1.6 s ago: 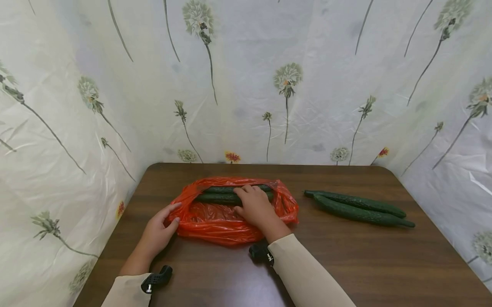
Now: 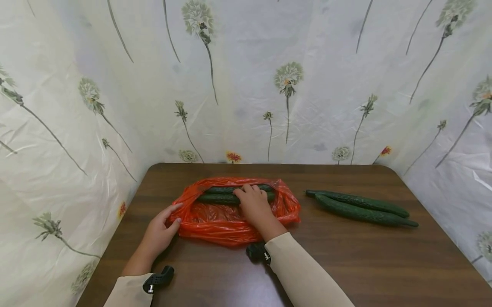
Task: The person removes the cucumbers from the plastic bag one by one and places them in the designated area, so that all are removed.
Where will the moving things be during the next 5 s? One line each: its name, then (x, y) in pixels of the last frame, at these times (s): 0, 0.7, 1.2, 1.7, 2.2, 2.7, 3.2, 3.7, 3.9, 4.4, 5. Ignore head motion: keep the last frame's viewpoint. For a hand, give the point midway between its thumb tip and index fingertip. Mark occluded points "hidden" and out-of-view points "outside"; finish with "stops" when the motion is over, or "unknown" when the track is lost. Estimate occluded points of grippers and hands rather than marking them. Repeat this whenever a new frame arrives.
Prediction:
long green cucumber: (234, 199) (235, 199) (238, 198) (245, 197) (249, 197) (256, 200) (262, 203) (269, 204) (272, 203) (283, 205) (293, 207)
right hand: (245, 197) (246, 197) (250, 194) (257, 195) (262, 196) (269, 199) (275, 201) (282, 201) (286, 202) (295, 205) (303, 206)

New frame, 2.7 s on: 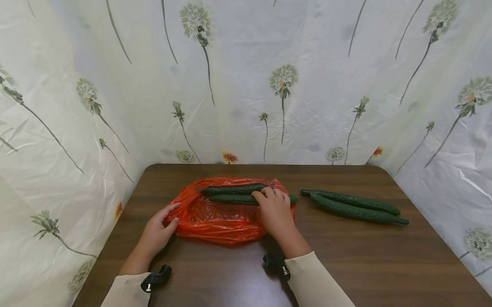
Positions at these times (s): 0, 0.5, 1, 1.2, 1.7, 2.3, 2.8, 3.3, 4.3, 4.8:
long green cucumber: (252, 200) (258, 202) (265, 203) (268, 203) (279, 204) (288, 206) (299, 207) (308, 208) (327, 213) (335, 213)
right hand: (265, 199) (271, 201) (278, 201) (282, 201) (291, 203) (299, 205) (309, 206) (316, 206) (335, 211) (343, 211)

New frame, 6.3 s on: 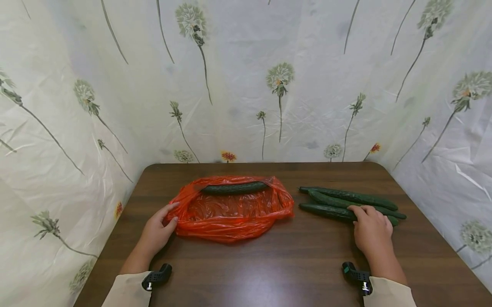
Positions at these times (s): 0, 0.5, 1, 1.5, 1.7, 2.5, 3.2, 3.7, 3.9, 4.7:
right hand: (356, 212) (356, 213) (353, 213) (350, 211) (348, 208) (331, 201) (299, 198) (286, 196) (281, 196) (259, 197)

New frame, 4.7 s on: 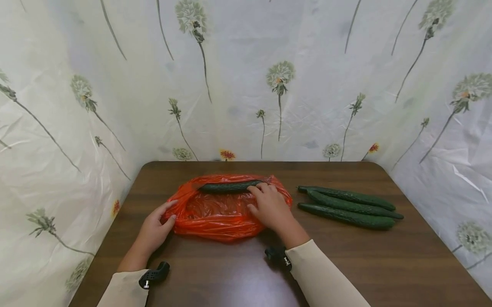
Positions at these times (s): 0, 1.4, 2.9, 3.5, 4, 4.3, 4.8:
right hand: (257, 196) (237, 188) (238, 188) (238, 189) (240, 189) stops

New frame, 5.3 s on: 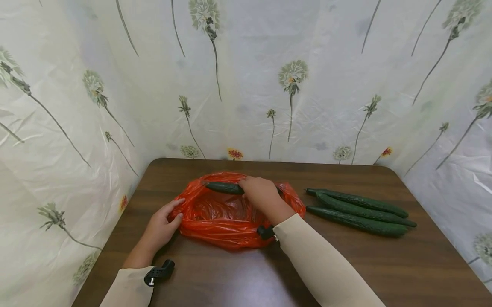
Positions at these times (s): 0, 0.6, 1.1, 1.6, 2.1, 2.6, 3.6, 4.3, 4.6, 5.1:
long green cucumber: (243, 188) (242, 188) (244, 190) (248, 191) (246, 192) (247, 193) (247, 188) (246, 182) (252, 179) (257, 172)
right hand: (251, 193) (253, 190) (255, 191) (253, 193) (251, 196) (252, 197) (255, 193) (253, 183) (257, 180) (259, 174)

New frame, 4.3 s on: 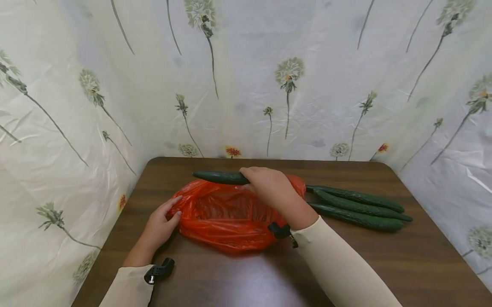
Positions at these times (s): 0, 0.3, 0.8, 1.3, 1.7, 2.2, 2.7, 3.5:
long green cucumber: (244, 179) (250, 176) (254, 169) (280, 167) (295, 179) (314, 193) (336, 209) (361, 229)
right hand: (251, 181) (255, 177) (257, 171) (281, 168) (296, 180) (315, 193) (338, 207) (359, 228)

